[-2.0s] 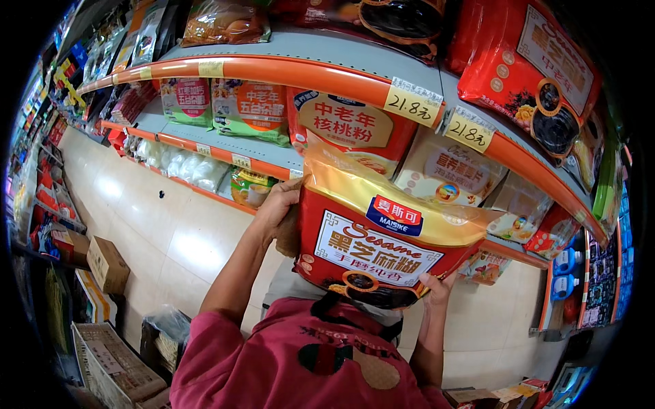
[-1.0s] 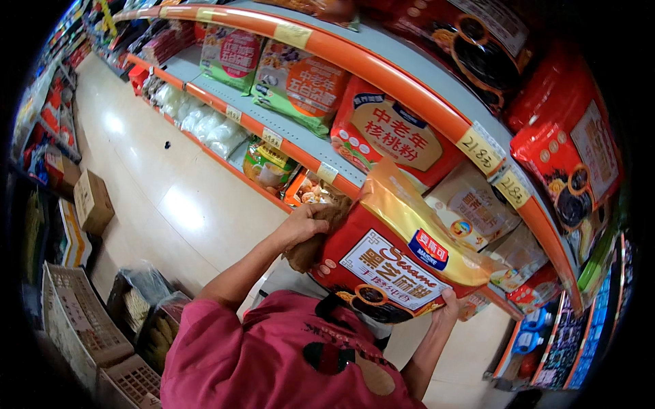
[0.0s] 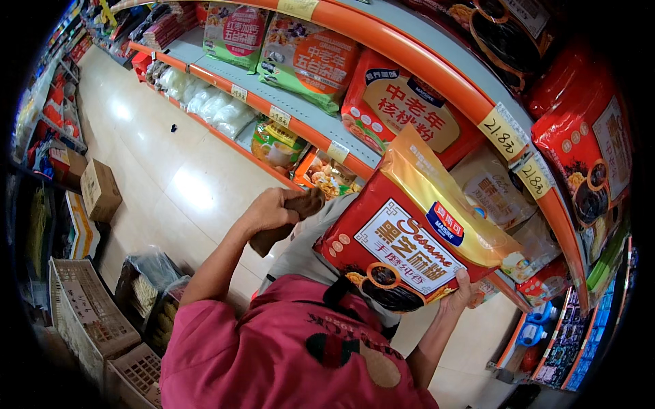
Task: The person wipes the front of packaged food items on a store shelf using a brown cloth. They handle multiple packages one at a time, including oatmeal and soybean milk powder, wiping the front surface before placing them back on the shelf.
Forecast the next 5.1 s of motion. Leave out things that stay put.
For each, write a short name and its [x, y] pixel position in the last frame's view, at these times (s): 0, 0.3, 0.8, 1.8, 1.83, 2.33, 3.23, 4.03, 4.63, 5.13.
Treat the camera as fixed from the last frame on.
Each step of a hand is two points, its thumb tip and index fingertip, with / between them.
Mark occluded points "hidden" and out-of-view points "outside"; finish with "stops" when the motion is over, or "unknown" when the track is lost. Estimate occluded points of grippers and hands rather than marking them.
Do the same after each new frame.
dark red and gold black sesame paste bag: [411, 233] [413, 232] [415, 232] [412, 239] [412, 239] [410, 238] [405, 238] [406, 242] [404, 236] [356, 281]
brown cloth: [287, 218] [308, 220] [310, 226] [307, 232] [307, 232] [306, 234] [302, 234] [304, 231] [304, 235] [313, 208]
left hand: [294, 221]/[306, 199] [316, 223]/[326, 198] [320, 226]/[331, 205] [327, 223]/[336, 204] [327, 224]/[336, 204] [327, 223]/[337, 206] [322, 223]/[331, 214] [321, 223]/[333, 204] [321, 223]/[333, 211] [295, 244]/[306, 221]
right hand: [458, 270]/[474, 253] [457, 271]/[473, 254] [455, 271]/[472, 253] [451, 274]/[469, 254] [451, 274]/[468, 254] [450, 272]/[465, 253] [453, 276]/[465, 255] [452, 284]/[467, 262] [454, 291]/[481, 264] [411, 317]/[437, 297]

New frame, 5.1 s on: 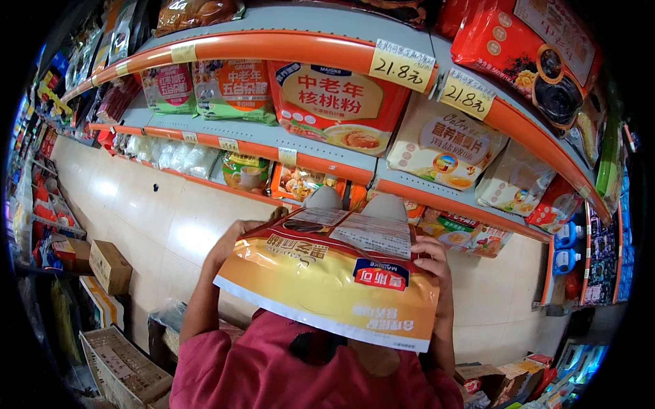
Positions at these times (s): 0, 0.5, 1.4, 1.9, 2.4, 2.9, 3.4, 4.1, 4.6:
dark red and gold black sesame paste bag: [333, 271] [336, 292] [327, 287] [324, 279] [329, 271] [328, 239] [325, 184] outside outside
brown cloth: [276, 216] [335, 233] [393, 238] [239, 226] [239, 231] [239, 237] [239, 245] [168, 21] outside
left hand: [270, 253]/[277, 229] [294, 265]/[327, 226] [375, 248]/[402, 235] [247, 227]/[262, 208] [293, 254]/[292, 223] [294, 245]/[292, 220] [263, 227]/[267, 200] outside outside
right hand: [399, 292]/[417, 263] [390, 309]/[419, 277] [384, 318]/[411, 287] [389, 306]/[413, 276] [408, 251]/[418, 231] [391, 241]/[411, 219] [387, 236]/[422, 188] outside outside

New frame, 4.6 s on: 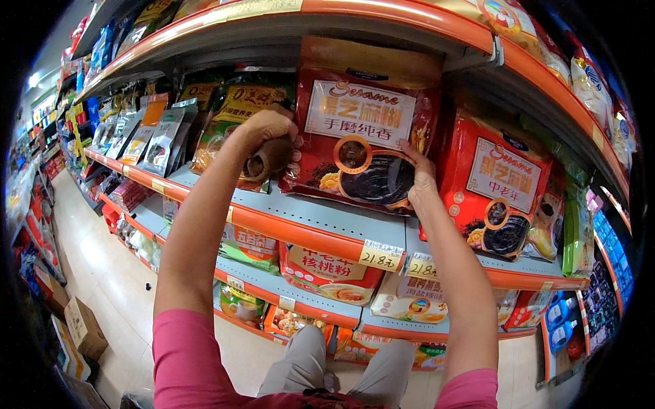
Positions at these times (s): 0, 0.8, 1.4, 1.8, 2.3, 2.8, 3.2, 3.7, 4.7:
dark red and gold black sesame paste bag: [360, 131] [356, 169] stops
brown cloth: [268, 158] [255, 187] [272, 212] [269, 231] [352, 321] [269, 306] [267, 294] [288, 302] [356, 328]
left hand: [295, 136]/[295, 133] [267, 154]/[264, 137] [281, 242]/[279, 219] [276, 244]/[268, 222] [342, 334]/[356, 316] [268, 289]/[275, 287] [267, 271]/[259, 272] [284, 278]/[277, 280] [375, 311]/[371, 308]
right hand: [401, 140]/[397, 140] [408, 194]/[438, 177] [489, 237]/[500, 230] [484, 236]/[488, 234] [480, 232]/[484, 235] [485, 234]/[489, 236] [489, 236]/[492, 238] [483, 236]/[488, 237] [478, 234]/[483, 236]

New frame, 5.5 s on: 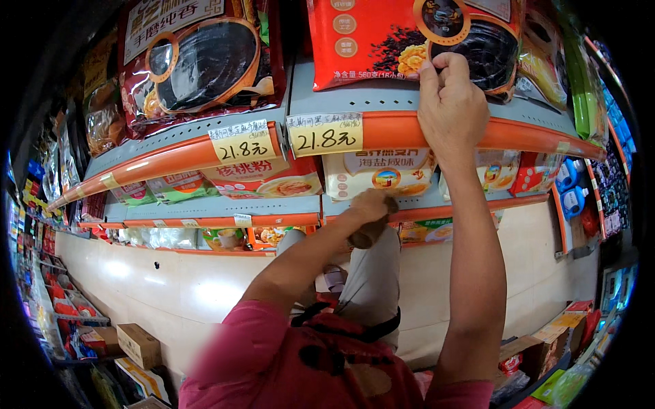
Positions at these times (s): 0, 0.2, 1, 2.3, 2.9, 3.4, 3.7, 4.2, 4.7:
brown cloth: [372, 225] [341, 225] [267, 265] [273, 271] [290, 271] [364, 257] [402, 247] [459, 244] [419, 230]
red plastic stool: hidden hidden hidden hidden hidden [354, 345] [357, 353] [374, 347] [406, 347]
left hand: [381, 206]/[381, 198] [349, 205]/[349, 197] [262, 249]/[268, 235] [267, 255]/[273, 240] [286, 257]/[294, 243] [372, 247]/[375, 245] [413, 239]/[412, 238] [467, 239]/[462, 239] [433, 225]/[429, 223]
right hand: [424, 64]/[436, 66] [425, 64]/[436, 68] [428, 58]/[439, 63] [420, 61]/[433, 67] [465, 280]/[461, 282] [349, 351]/[348, 357] [343, 344]/[340, 353] [378, 340]/[366, 352] [432, 323]/[424, 336]

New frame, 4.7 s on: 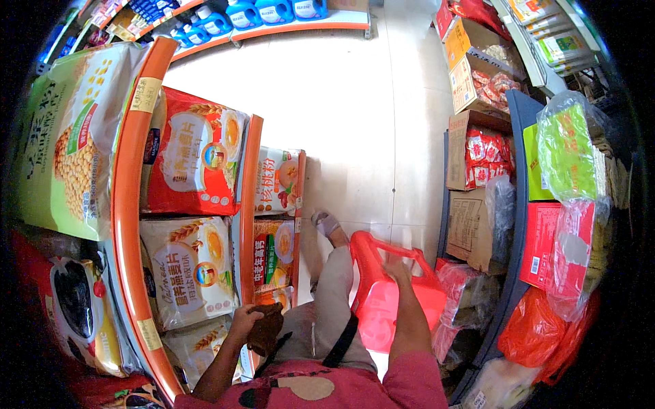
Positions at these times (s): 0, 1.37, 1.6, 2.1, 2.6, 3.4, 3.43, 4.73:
brown cloth: [265, 329] [299, 273] [295, 259] [307, 281] [304, 285] [267, 289] [263, 291] [220, 302]
red plastic stool: [397, 294] [386, 210] [362, 230] hidden hidden hidden hidden hidden
left hand: [262, 315]/[263, 308] [289, 262]/[287, 253] [288, 256]/[278, 246] [290, 282]/[282, 274] [284, 292]/[269, 287] [254, 299]/[241, 295] [247, 301]/[234, 298] [202, 311]/[202, 304]
right hand: [382, 263]/[396, 264] [400, 225]/[411, 195] [371, 219]/[371, 193] [401, 179]/[391, 168] [304, 203]/[295, 197] [240, 200]/[237, 196] [229, 202]/[227, 197] [182, 227]/[169, 215]

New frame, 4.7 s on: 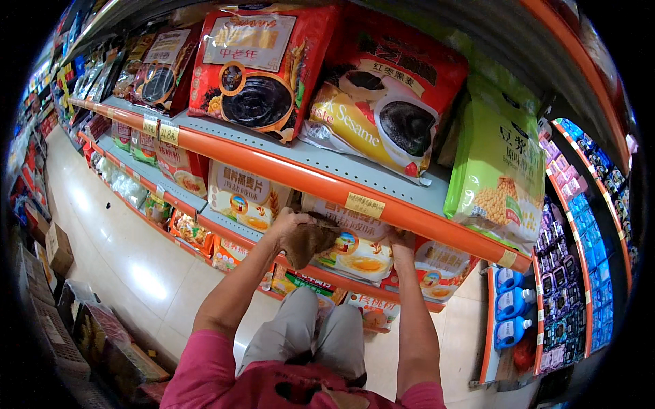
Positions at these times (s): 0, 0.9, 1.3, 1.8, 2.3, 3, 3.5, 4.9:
brown cloth: [309, 241] [280, 331] [277, 335] [273, 335] [270, 310] [349, 255] [317, 243] [263, 267]
cream and gold oatmeal bag: [348, 237] [333, 317] [330, 323] [332, 321] [344, 322] [373, 337] [371, 335] [349, 326]
left hand: [310, 222]/[310, 220] [284, 315]/[287, 309] [282, 318]/[288, 314] [277, 317]/[283, 314] [271, 289]/[276, 278] [339, 264]/[343, 258] [311, 251]/[312, 247] [254, 256]/[264, 246]
right hand: [383, 232]/[393, 221] [362, 325]/[372, 311] [355, 333]/[360, 317] [353, 335]/[358, 317] [368, 346]/[373, 326] [393, 371]/[405, 357] [391, 369]/[404, 354] [381, 353]/[388, 331]

